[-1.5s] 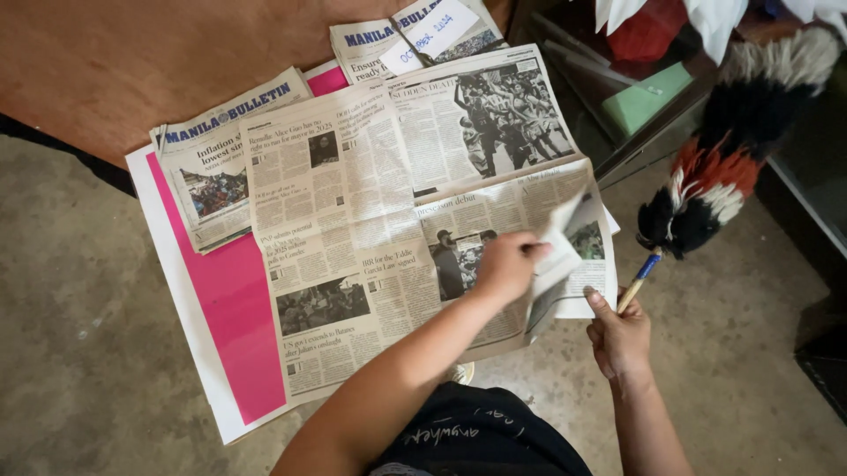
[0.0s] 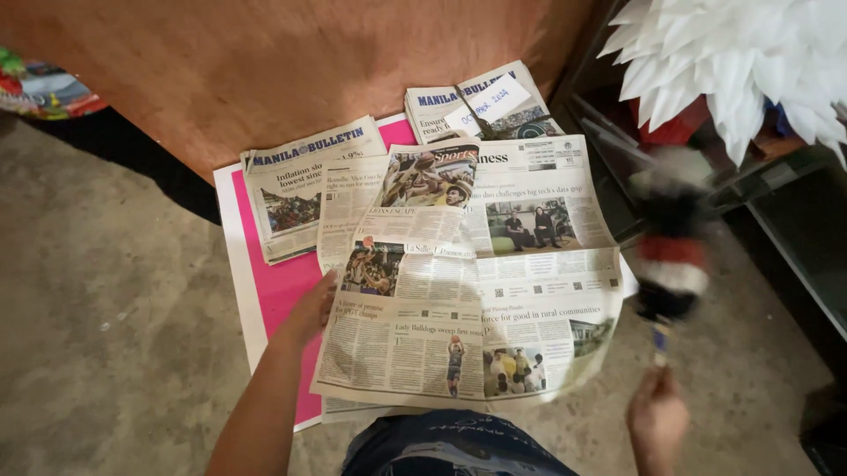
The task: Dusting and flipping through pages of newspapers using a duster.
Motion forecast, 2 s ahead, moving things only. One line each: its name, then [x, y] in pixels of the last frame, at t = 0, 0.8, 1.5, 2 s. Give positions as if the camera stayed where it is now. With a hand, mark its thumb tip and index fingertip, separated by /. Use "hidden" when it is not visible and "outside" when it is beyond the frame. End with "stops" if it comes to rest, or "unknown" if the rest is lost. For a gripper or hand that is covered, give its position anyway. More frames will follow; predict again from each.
black, red and white feather duster: [671, 251] [544, 238] [398, 252] [404, 336]
left hand: [330, 272]/[345, 287] [340, 293]/[327, 297] [345, 302]/[328, 301] [349, 290]/[355, 291]
right hand: [655, 371]/[652, 381] [572, 337]/[571, 314] [482, 330]/[477, 317] [511, 411]/[489, 380]

